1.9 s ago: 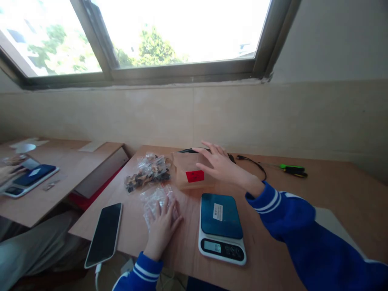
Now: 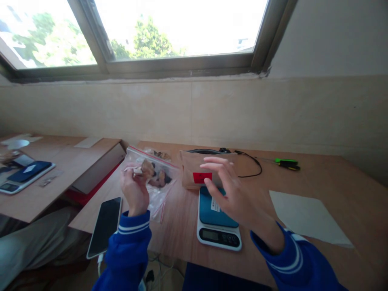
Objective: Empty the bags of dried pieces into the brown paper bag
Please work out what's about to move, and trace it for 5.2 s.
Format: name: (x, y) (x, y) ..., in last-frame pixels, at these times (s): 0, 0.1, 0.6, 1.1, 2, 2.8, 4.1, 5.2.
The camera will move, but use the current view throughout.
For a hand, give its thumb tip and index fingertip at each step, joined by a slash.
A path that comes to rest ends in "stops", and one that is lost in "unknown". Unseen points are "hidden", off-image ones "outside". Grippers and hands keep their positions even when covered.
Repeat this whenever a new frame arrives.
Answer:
clear zip bag of dried pieces: (152, 174) (149, 183) (191, 178) (203, 232) (228, 221) (193, 199) (207, 128) (204, 126)
left hand: (133, 166)/(133, 166) (136, 172)/(136, 173) (166, 192)/(161, 193) (200, 220)/(201, 227) (211, 245)/(212, 268) (179, 199)/(188, 198) (197, 123)/(195, 126) (194, 118)/(191, 122)
right hand: (208, 178)/(201, 167) (197, 191)/(190, 176) (206, 191)/(201, 191) (210, 228)/(205, 232) (257, 198)/(261, 203) (221, 200)/(213, 199) (208, 163)/(197, 153) (211, 150)/(209, 150)

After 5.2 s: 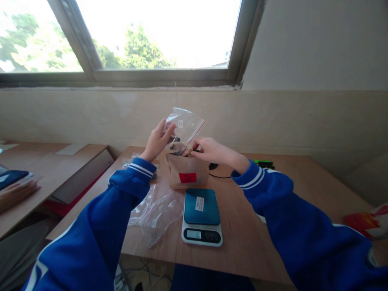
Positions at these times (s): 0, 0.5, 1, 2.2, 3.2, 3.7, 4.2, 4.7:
clear zip bag of dried pieces: (185, 132) (191, 132) (192, 135) (191, 133) (170, 182) (157, 213) (129, 216) (122, 215)
empty clear zip bag: (164, 218) (164, 218) (164, 218) (164, 218) (164, 218) (162, 217) (161, 216) (161, 196)
left hand: (175, 125)/(174, 129) (178, 123)/(182, 128) (182, 123)/(186, 131) (178, 116)/(181, 130) unknown
right hand: (192, 153)/(190, 154) (195, 146)/(192, 146) (183, 153)/(171, 140) (184, 155)/(179, 152) (193, 155)/(184, 147) (195, 170)/(186, 169) (157, 218)/(157, 201) (168, 190)/(169, 188)

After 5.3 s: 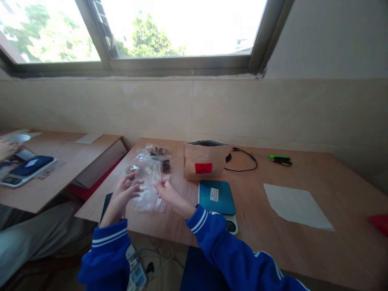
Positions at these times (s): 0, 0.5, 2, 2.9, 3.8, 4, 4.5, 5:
clear zip bag of dried pieces: (164, 167) (157, 162) (207, 211) (211, 211) (219, 215) (221, 214) (230, 210) (229, 200)
empty clear zip bag: (149, 178) (153, 192) (159, 194) stops
left hand: (143, 183)/(139, 174) (165, 195)/(166, 184) (208, 214)/(206, 226) (207, 214)/(208, 228) (216, 217)/(216, 234) (217, 216)/(217, 234) (219, 226)/(217, 244) unknown
right hand: (156, 181)/(159, 181) (164, 160)/(161, 156) (205, 217)/(204, 221) (207, 223)/(206, 226) (216, 218)/(216, 227) (220, 218)/(218, 227) (246, 202)/(246, 207) (246, 188)/(253, 184)

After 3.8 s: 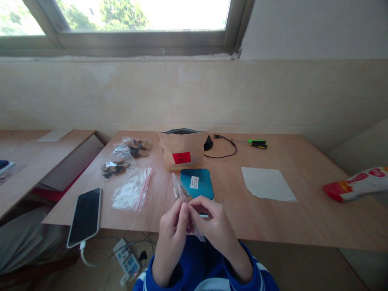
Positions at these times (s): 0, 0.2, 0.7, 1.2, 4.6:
clear zip bag of dried pieces: (187, 204) (188, 203) (198, 197) (193, 188) (189, 106)
left hand: (187, 205)/(188, 221) (188, 205)/(189, 221) (192, 213)/(189, 231) unknown
right hand: (188, 207)/(188, 214) (191, 206)/(190, 214) (217, 187)/(217, 192) (213, 174)/(221, 170) unknown

